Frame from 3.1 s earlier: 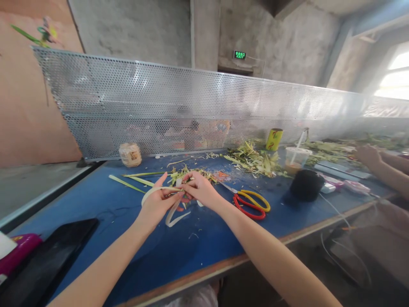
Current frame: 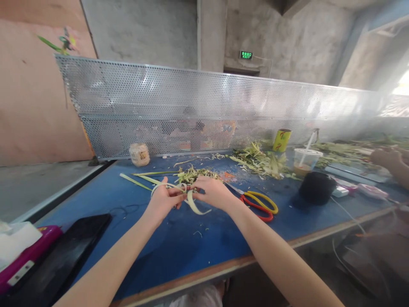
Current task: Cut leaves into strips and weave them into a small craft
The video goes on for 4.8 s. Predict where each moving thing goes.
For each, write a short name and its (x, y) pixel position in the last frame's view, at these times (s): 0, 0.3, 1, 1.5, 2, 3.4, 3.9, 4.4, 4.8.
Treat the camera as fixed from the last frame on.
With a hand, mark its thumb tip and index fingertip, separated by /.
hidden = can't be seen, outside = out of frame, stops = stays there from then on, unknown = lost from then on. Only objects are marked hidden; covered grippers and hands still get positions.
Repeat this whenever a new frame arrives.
pale green woven leaf craft: (186, 193) (184, 193) (188, 187) (184, 191) (187, 197) (188, 198) (193, 197) (198, 196) (191, 194)
right hand: (191, 195)/(191, 193) (187, 194)/(195, 201) (189, 185)/(189, 186) (188, 193)/(188, 192) (189, 195)/(188, 199) (191, 198)/(183, 188) (192, 195)/(182, 187) (207, 169)/(206, 165) (197, 186)/(195, 183)

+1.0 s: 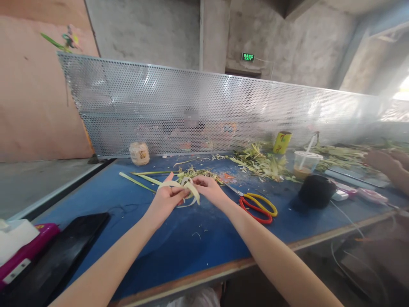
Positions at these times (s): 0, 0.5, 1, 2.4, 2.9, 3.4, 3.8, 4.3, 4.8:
pale green woven leaf craft: (187, 188) (184, 191) (186, 198) (188, 198) (192, 198) (197, 197) (191, 194) (191, 193) (188, 195)
right hand: (188, 185)/(188, 186) (187, 193)/(188, 193) (189, 195)/(187, 199) (190, 199)/(182, 188) (191, 196)/(182, 187) (207, 170)/(206, 166) (196, 186)/(195, 183) (196, 185)/(196, 184) (195, 186)/(194, 186)

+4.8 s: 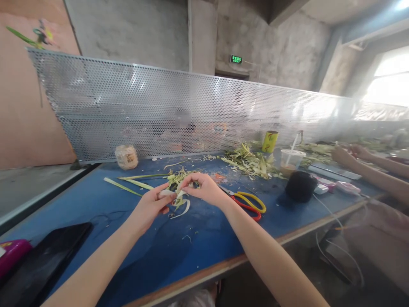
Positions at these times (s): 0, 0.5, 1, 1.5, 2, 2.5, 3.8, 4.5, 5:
pale green woven leaf craft: (177, 199) (177, 198) (176, 198) (175, 199) (174, 190) (172, 187) (159, 187) (175, 195) (179, 194)
left hand: (178, 194)/(171, 184) (179, 194)/(170, 183) (178, 196)/(171, 184) (178, 195)/(171, 184) (173, 190)/(170, 181) (170, 186)/(168, 179) (151, 182)/(149, 178) (177, 190)/(174, 175) (185, 197)/(170, 175)
right hand: (184, 189)/(183, 189) (182, 191)/(181, 191) (184, 188)/(182, 188) (182, 193)/(179, 193) (177, 195)/(183, 187) (176, 195)/(181, 191) (182, 206)/(185, 207) (179, 186)/(177, 193) (180, 184)/(184, 184)

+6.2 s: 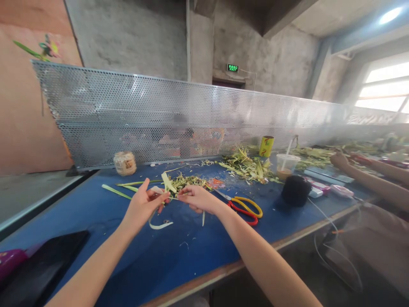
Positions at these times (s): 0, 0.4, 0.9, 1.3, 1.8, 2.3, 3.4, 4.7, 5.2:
left hand: (173, 196)/(150, 177) (177, 199)/(166, 179) (175, 203)/(146, 170) (175, 203)/(155, 172) (180, 206)/(154, 171) (171, 195)/(147, 171) (177, 196)/(152, 177) (174, 197)/(158, 178) (168, 191)/(156, 177)
right hand: (176, 198)/(179, 198) (171, 205)/(167, 199) (171, 204)/(169, 199) (174, 199)/(176, 201) (178, 188)/(181, 195) (174, 196)/(178, 200) (175, 195)/(174, 197) (178, 196)/(180, 202) (178, 198)/(178, 203)

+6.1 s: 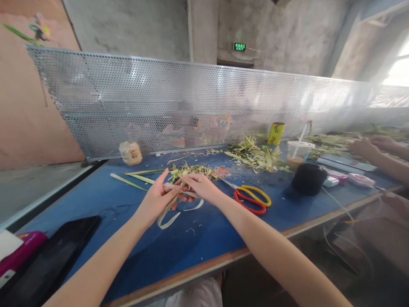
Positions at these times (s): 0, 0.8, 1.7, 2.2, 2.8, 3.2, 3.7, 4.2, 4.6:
pale green woven leaf craft: (178, 189) (179, 188) (180, 185) (180, 183) (177, 189) (181, 181) (182, 182) (178, 187) (179, 185)
left hand: (183, 187)/(168, 170) (178, 185)/(153, 165) (184, 190)/(160, 168) (181, 186)/(164, 168) (178, 185)/(165, 169) (178, 185)/(163, 165) (177, 186)/(161, 165) (180, 190)/(163, 165) (184, 194)/(171, 168)
right hand: (180, 180)/(178, 189) (178, 190)/(187, 193) (182, 179)/(184, 184) (182, 182)/(186, 176) (181, 195)/(174, 197) (183, 177)/(186, 181) (186, 175)/(187, 190) (181, 187)/(174, 191) (183, 185)/(176, 182)

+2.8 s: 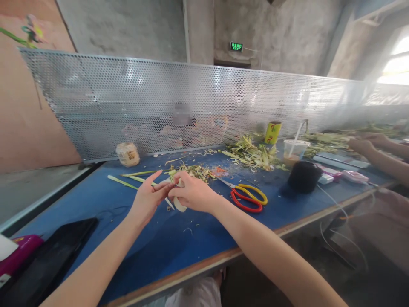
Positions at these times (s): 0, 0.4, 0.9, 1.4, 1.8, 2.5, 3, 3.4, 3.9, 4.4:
pale green woven leaf craft: (174, 189) (178, 181) (179, 182) (174, 187) (175, 186) (178, 184) (177, 191) (172, 192) (175, 196) (180, 196)
left hand: (174, 185)/(162, 170) (175, 185)/(160, 166) (174, 186)/(157, 165) (176, 191)/(160, 166) (181, 194)/(168, 168) (176, 190)/(160, 167) (178, 192)/(163, 169) (173, 189)/(170, 175) (173, 191)/(176, 182) (181, 200)/(176, 176)
right hand: (177, 196)/(171, 198) (180, 178)/(183, 181) (183, 176)/(183, 190) (178, 187)/(171, 191) (180, 185)/(173, 182) (183, 184)/(178, 178) (183, 191)/(175, 191) (183, 193)/(166, 189) (183, 196)/(168, 191) (182, 190)/(177, 191)

